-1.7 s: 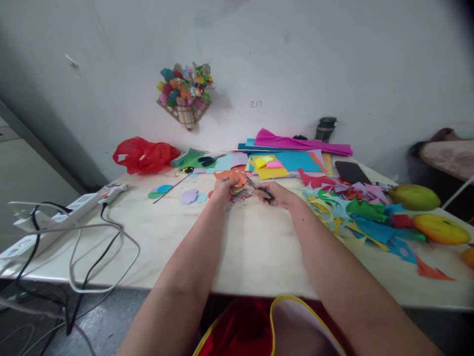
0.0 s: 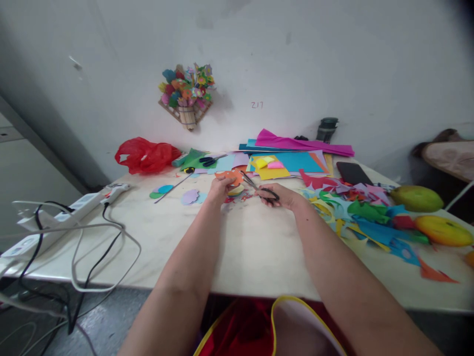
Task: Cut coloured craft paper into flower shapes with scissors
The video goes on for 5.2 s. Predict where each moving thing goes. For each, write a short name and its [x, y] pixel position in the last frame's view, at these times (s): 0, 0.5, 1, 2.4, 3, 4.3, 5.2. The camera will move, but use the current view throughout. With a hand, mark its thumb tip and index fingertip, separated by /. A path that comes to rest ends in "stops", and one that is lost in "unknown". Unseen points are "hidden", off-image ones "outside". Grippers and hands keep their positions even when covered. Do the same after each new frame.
black-handled scissors: [259, 189] [259, 189] [264, 183] [260, 178] [263, 182] [259, 195] [257, 195]
small orange paper piece: [235, 179] [236, 179] [239, 182] [249, 187] [241, 180] stops
left hand: [237, 178]/[233, 177] [238, 179]/[235, 179] [242, 184]/[238, 184] [249, 188]/[245, 189] [243, 181]/[237, 184] [234, 180]/[231, 178] [238, 181]/[236, 180]
right hand: [255, 193]/[259, 197] [256, 193]/[262, 196] [256, 189]/[261, 186] [251, 184]/[256, 178] [251, 186]/[258, 184] [253, 206]/[260, 203] [251, 204]/[259, 203]

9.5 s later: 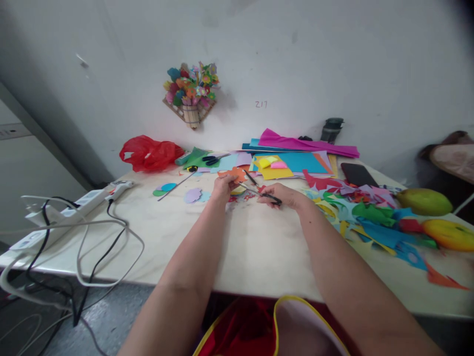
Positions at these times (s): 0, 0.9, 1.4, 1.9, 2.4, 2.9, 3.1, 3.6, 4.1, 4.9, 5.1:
right hand: [255, 202]/[261, 202] [256, 203]/[260, 202] [255, 204]/[259, 202] [255, 203]/[258, 203] [255, 202]/[258, 202] [255, 202]/[258, 202] [255, 203]/[258, 202] [254, 206]/[264, 205] [259, 196]/[266, 198] [253, 193]/[263, 195] [253, 191]/[263, 194]

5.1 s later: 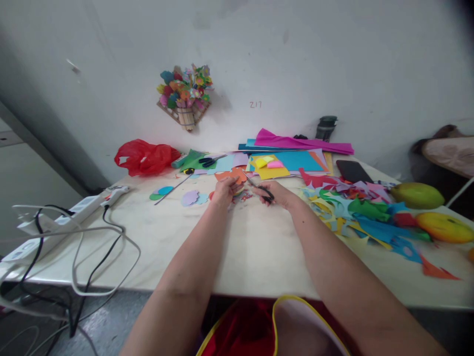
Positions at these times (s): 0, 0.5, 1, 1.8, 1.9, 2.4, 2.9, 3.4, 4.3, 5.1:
black-handled scissors: [258, 189] [258, 188] [258, 188] [257, 187] [257, 187] [258, 188] [262, 186] [263, 179] [262, 181] [261, 192]
small orange paper piece: [238, 177] [240, 177] [239, 177] [239, 177] [239, 177] [238, 176] [236, 176] [252, 189] [243, 180] [230, 177]
left hand: [238, 177]/[236, 176] [239, 178]/[235, 177] [238, 177]/[236, 175] [237, 177]/[235, 175] [237, 177]/[235, 175] [237, 177]/[234, 175] [236, 177]/[230, 179] [252, 191]/[248, 191] [242, 180]/[234, 183] [230, 177]/[227, 176]
right hand: [250, 191]/[259, 195] [249, 191]/[258, 194] [250, 192]/[257, 193] [249, 190]/[255, 195] [250, 190]/[255, 195] [249, 190]/[256, 196] [255, 189]/[259, 190] [254, 186]/[258, 178] [251, 185]/[258, 181] [257, 198]/[263, 201]

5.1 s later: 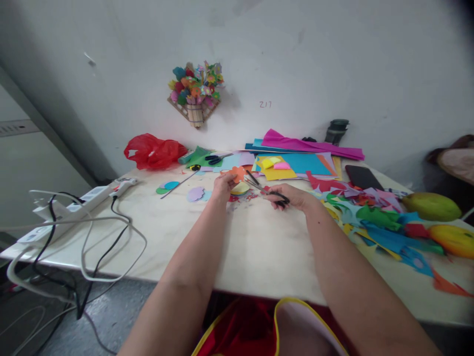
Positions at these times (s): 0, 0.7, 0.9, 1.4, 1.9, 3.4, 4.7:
right hand: [263, 199]/[269, 201] [258, 202]/[264, 203] [258, 202]/[264, 203] [257, 202]/[262, 202] [257, 202]/[261, 202] [257, 202]/[264, 201] [255, 191]/[263, 195]

